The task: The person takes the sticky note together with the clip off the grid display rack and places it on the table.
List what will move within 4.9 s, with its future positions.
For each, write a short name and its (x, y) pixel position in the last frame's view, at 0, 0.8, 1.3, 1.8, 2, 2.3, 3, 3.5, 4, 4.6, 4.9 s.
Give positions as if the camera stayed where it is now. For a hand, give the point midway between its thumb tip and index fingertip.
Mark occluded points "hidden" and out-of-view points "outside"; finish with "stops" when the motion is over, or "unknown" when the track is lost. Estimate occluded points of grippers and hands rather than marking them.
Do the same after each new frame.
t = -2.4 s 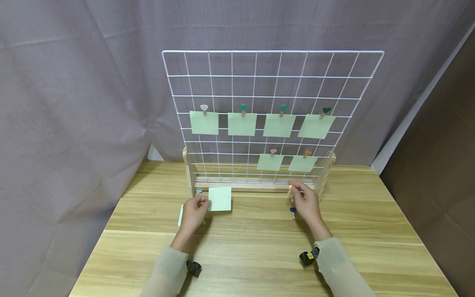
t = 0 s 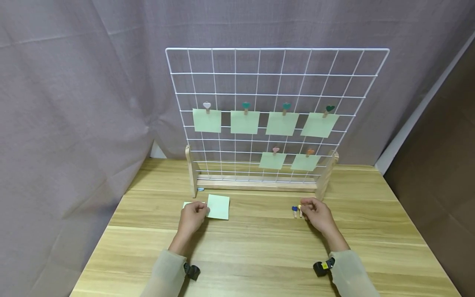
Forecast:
left hand: (217, 208) (218, 208) (219, 211) (219, 212) (219, 212) (218, 210) (228, 204) (237, 202) (242, 199) (248, 192) (249, 190)
right hand: (308, 204) (308, 206) (309, 207) (308, 207) (308, 207) (309, 206) (310, 198) (304, 192) (299, 186) (295, 180) (294, 178)

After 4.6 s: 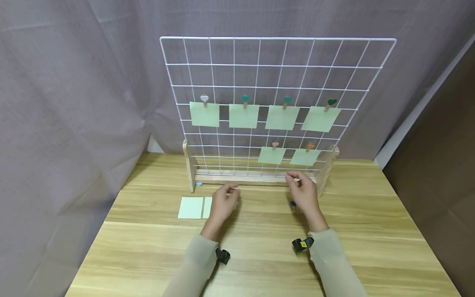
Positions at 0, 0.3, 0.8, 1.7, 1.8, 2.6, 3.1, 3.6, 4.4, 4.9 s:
left hand: (247, 187) (248, 185) (251, 182) (257, 173) (258, 172) (263, 165) (267, 159) (270, 159) (269, 161) (264, 164)
right hand: (294, 175) (293, 173) (293, 167) (293, 159) (293, 157) (287, 144) (285, 141) (281, 141) (283, 142) (285, 144)

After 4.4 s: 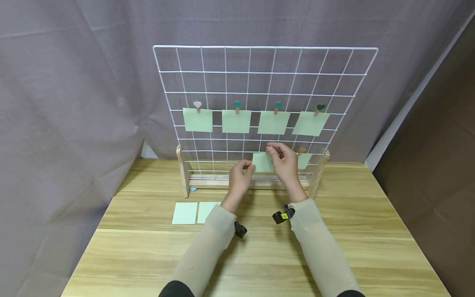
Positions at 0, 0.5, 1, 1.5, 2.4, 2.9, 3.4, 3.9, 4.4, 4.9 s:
light green sticky note: (263, 163) (258, 165) (254, 169) (251, 172) (246, 178) (244, 181) (244, 187) (242, 191) (239, 194) (237, 199)
pink heart wooden clip: (268, 150) (269, 152) (274, 155) (280, 161) (281, 168) (283, 174) (285, 179) (289, 184) (293, 188) (295, 194)
left hand: (262, 165) (257, 168) (253, 172) (249, 175) (245, 181) (243, 184) (243, 189) (241, 194) (238, 197) (236, 201)
right hand: (276, 146) (277, 148) (282, 152) (286, 157) (288, 163) (291, 169) (293, 175) (298, 180) (301, 183) (303, 189)

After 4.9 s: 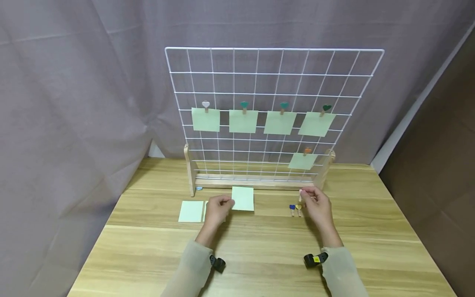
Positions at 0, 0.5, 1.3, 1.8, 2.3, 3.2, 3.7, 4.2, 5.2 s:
light green sticky note: (243, 198) (243, 204) (243, 209) (242, 208) (245, 207) stops
pink heart wooden clip: (301, 195) (303, 201) (304, 206) (305, 208) stops
left hand: (242, 200) (242, 206) (239, 207) (240, 209) (241, 211) (240, 212) (241, 213) (249, 207) (259, 202)
right hand: (308, 190) (310, 195) (311, 201) (313, 204) (313, 206) (313, 206) (313, 205) (315, 203) (317, 192)

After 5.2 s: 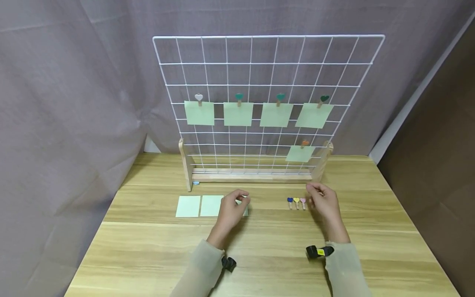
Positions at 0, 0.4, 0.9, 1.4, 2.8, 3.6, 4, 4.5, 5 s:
left hand: (257, 196) (261, 189) (267, 182) (270, 178) (284, 166) (290, 160) (290, 157) (292, 157) (296, 159)
right hand: (314, 184) (314, 177) (317, 170) (315, 163) (316, 141) stops

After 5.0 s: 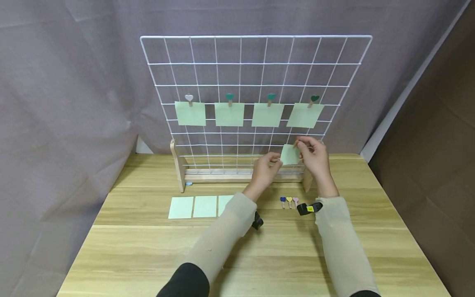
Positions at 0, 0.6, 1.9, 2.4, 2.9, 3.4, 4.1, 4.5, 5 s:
light green sticky note: (290, 154) (290, 157) (277, 164) (271, 167) (267, 174) (265, 179) (262, 184) (261, 188) (259, 191)
orange heart wooden clip: (295, 144) (296, 144) (299, 148) (297, 153) (298, 161) (298, 166) (298, 176) (298, 181) (296, 185)
left hand: (288, 158) (288, 159) (273, 169) (267, 172) (264, 178) (262, 183) (260, 190) (259, 193) (257, 196)
right hand: (304, 141) (306, 140) (308, 144) (306, 150) (306, 157) (307, 162) (306, 171) (305, 177) (305, 182)

